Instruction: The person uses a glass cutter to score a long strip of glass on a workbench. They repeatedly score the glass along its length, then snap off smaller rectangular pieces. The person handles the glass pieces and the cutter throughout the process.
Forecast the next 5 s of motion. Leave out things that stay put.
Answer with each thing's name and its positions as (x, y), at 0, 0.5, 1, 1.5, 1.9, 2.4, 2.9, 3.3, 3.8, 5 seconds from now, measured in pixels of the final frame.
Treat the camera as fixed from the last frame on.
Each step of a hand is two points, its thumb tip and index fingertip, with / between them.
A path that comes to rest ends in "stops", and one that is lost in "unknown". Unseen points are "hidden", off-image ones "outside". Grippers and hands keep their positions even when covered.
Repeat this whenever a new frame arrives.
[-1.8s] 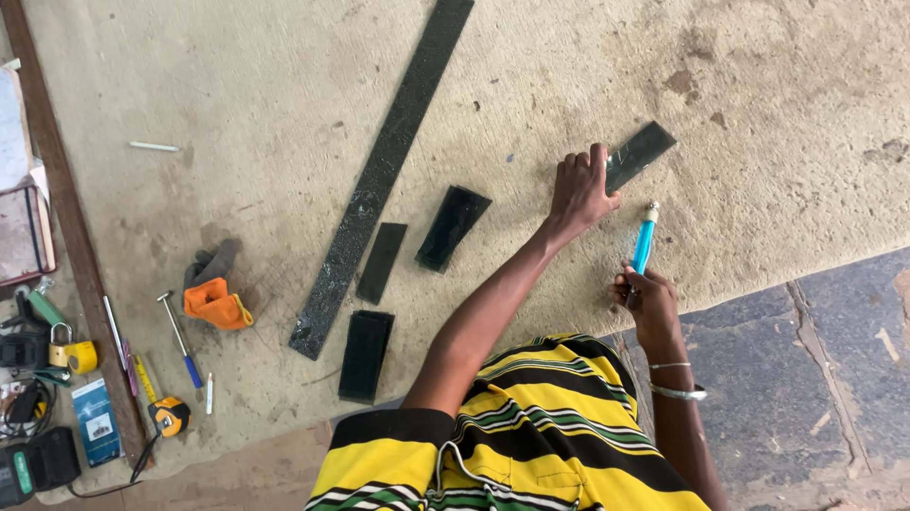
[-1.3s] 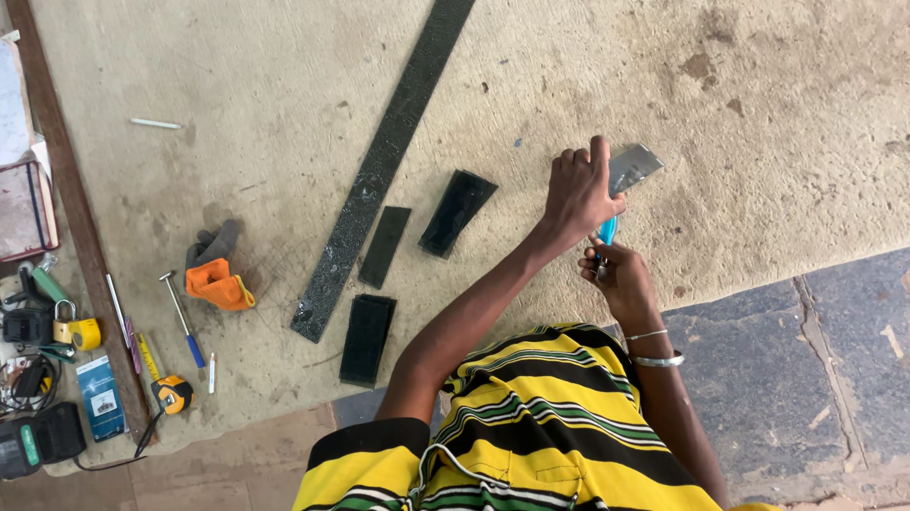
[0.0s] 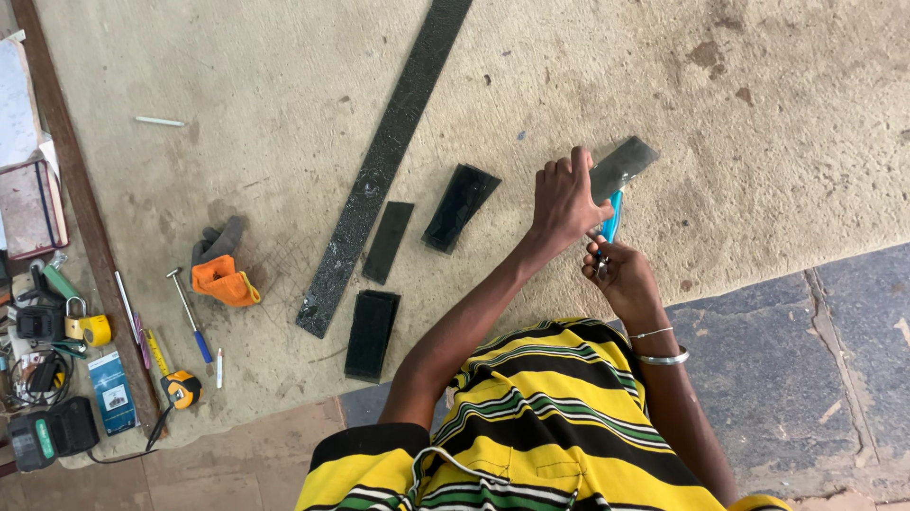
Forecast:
smoky rectangular glass piece: (613, 172) (613, 170) (610, 170) (608, 165) (605, 160) (598, 150) (585, 154) (587, 158) (596, 165) (598, 158)
left hand: (605, 205)/(586, 159) (598, 215)/(581, 174) (597, 186)/(569, 164) (599, 205)/(587, 170) (590, 195)/(583, 170) (582, 184)/(575, 160) (569, 179)/(553, 154) (571, 187)/(553, 163) (580, 193)/(562, 168) (584, 184)/(563, 162)

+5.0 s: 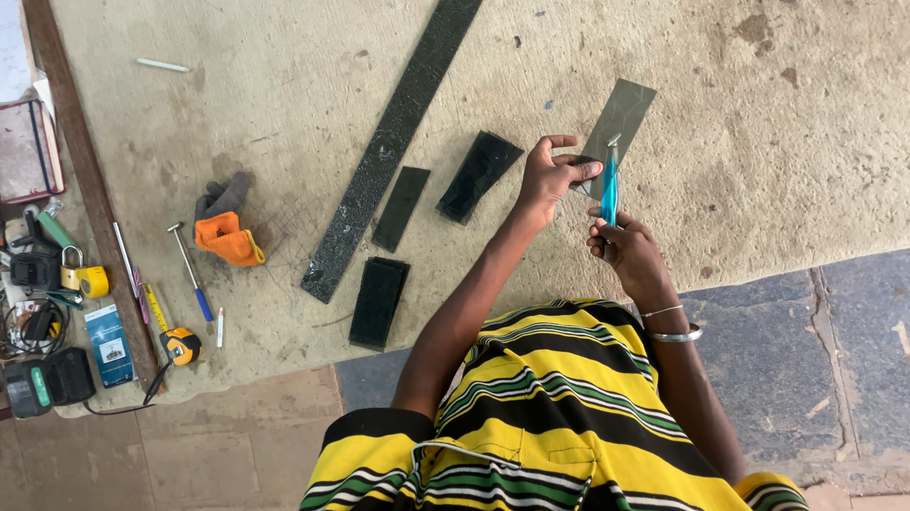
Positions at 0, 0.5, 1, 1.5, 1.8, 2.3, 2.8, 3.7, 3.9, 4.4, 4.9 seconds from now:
smoky rectangular glass piece: (613, 139) (609, 138) (606, 144) (605, 139) (603, 142) (600, 142) (604, 144) (606, 145) (600, 148) stops
left hand: (596, 166)/(575, 142) (594, 165)/(572, 142) (591, 170)/(569, 145) (590, 168)/(568, 144) (589, 168)/(566, 144) (588, 166)/(563, 143) (590, 170)/(566, 147) (588, 172)/(563, 151) stops

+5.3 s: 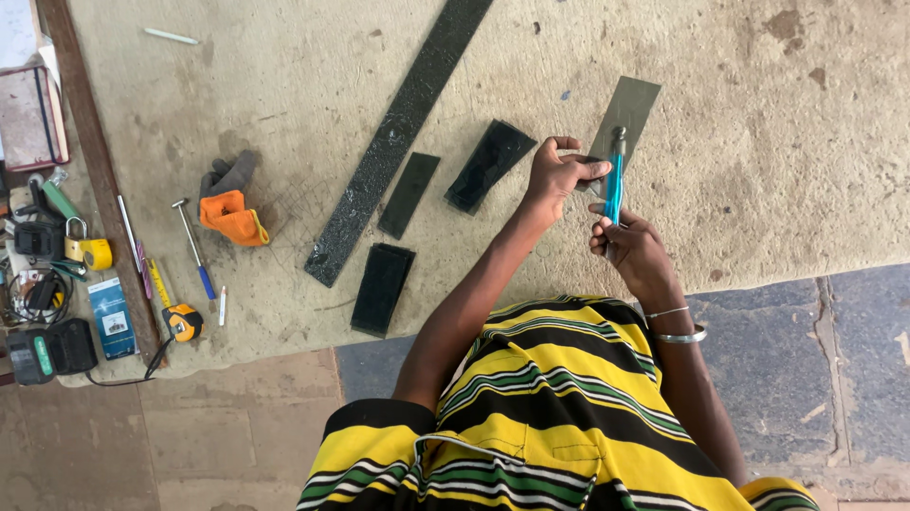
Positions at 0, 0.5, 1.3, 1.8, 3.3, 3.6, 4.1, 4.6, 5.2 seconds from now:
blue glass cutter: (614, 185) (611, 185) (606, 188) (605, 192) (660, 208) (663, 211) (646, 227) (649, 225) (606, 215)
smoky rectangular glass piece: (619, 136) (612, 137) (610, 144) (606, 146) (601, 191) (603, 191) (592, 178) (589, 191) (598, 170)
left hand: (604, 165)/(578, 145) (599, 165)/(573, 147) (599, 168)/(572, 149) (594, 169)/(568, 151) (579, 223)/(577, 179) (588, 227)/(580, 177) (584, 215)/(567, 156) (586, 204)/(563, 180) (590, 188)/(568, 175)
right hand: (606, 222)/(592, 209) (603, 222)/(588, 209) (601, 224)/(587, 212) (600, 229)/(587, 216) (638, 227)/(638, 221) (642, 233)/(639, 225) (629, 257)/(625, 249) (635, 251)/(625, 246) (602, 241)/(589, 243)

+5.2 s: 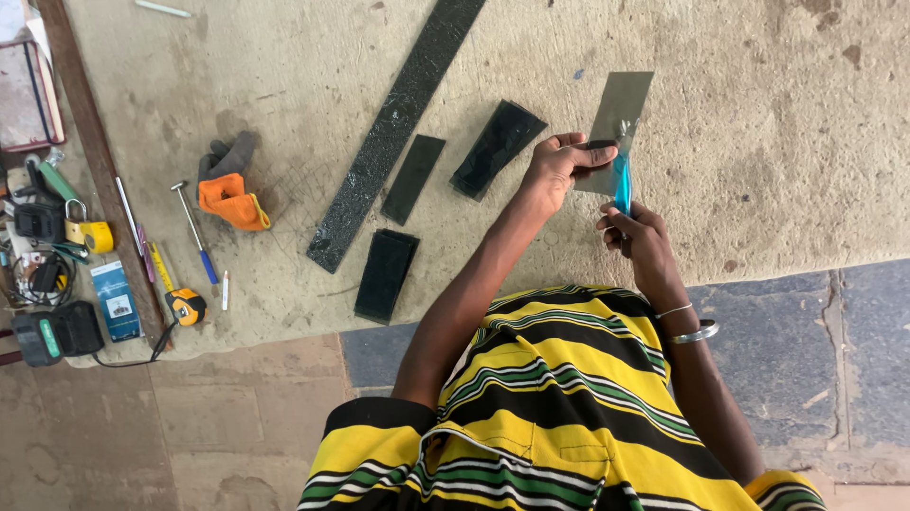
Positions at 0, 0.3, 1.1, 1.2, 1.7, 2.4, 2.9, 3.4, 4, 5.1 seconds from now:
blue glass cutter: (621, 182) (619, 182) (622, 185) (621, 184) (621, 186) (622, 178) (633, 179) (663, 178) (712, 206) (698, 191)
smoky rectangular glass piece: (614, 132) (615, 137) (611, 136) (614, 134) (612, 134) (604, 161) (603, 155) (570, 168) stops
left hand: (605, 152)/(582, 137) (611, 157)/(580, 138) (609, 152)/(574, 134) (609, 152)/(574, 134) (609, 151)/(573, 136) (614, 154)/(576, 138) (609, 150)/(577, 132) (579, 131)/(549, 95) (533, 184)/(494, 139) (500, 177)/(479, 136)
right hand: (616, 209)/(603, 211) (611, 210)/(599, 209) (611, 214)/(601, 212) (611, 214)/(601, 212) (611, 218)/(601, 214) (612, 210)/(602, 209) (622, 209)/(613, 206) (651, 207)/(641, 205) (721, 239)/(738, 226) (686, 202)/(703, 187)

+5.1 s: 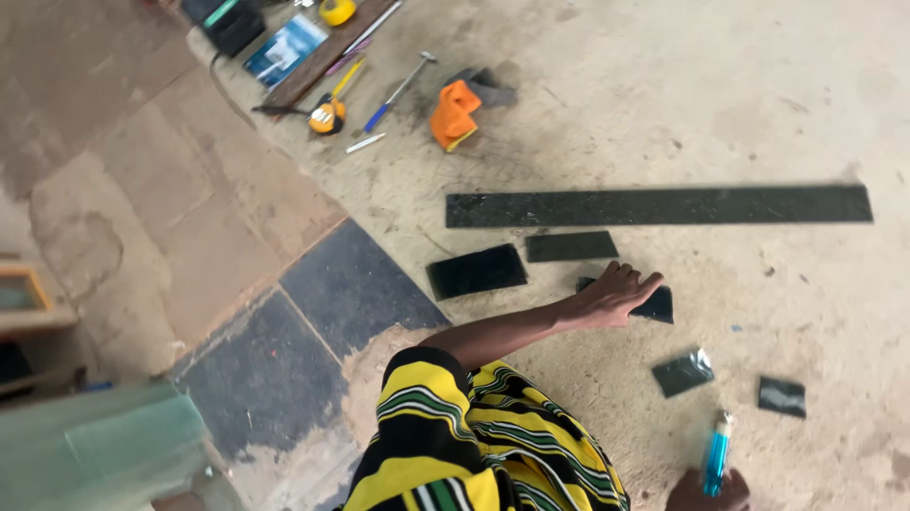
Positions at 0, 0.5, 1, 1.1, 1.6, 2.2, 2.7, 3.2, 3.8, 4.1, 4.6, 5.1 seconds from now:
blue glass cutter: (717, 457) hidden hidden hidden (619, 259) (401, 174) (373, 128) (374, 96) (358, 100) (345, 85) (359, 87) (356, 78)
left hand: (627, 307)/(659, 278) (643, 289)/(668, 263) (608, 338)/(613, 315) (601, 345)/(603, 321) (532, 287)/(530, 267) (362, 224)/(357, 205) (347, 167)/(342, 150) (339, 126)/(342, 114) (315, 111)/(321, 102) (322, 101)/(322, 96) (324, 95)/(331, 89) (327, 85)/(328, 79)

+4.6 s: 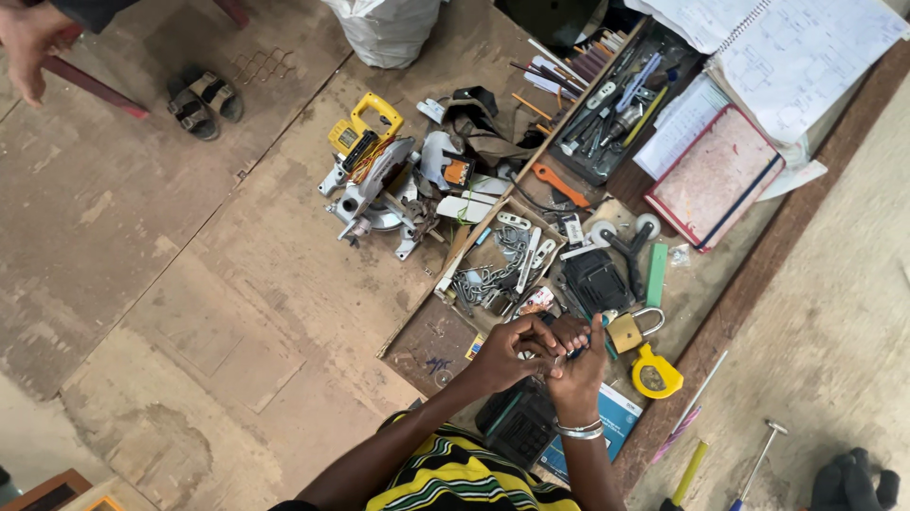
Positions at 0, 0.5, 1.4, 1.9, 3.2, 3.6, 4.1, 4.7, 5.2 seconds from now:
blue glass cutter: (589, 341) (597, 337) (661, 307) (673, 311) (663, 320) (657, 343) (670, 345) (724, 362) (747, 376)
left hand: (557, 371)/(551, 345) (563, 358)/(553, 336) (590, 368)/(584, 341) (591, 372)/(585, 346) (587, 375)/(580, 344) (591, 384)/(586, 355) (601, 380)/(593, 354) (626, 442)/(611, 408) (620, 451)/(611, 412)
right hand: (601, 313)/(587, 336) (616, 311)/(602, 331) (695, 292)/(659, 327) (709, 302)/(667, 335) (694, 311)/(658, 340) (673, 327)/(646, 350) (693, 335)/(651, 345) (779, 374)/(700, 375) (806, 394)/(725, 389)

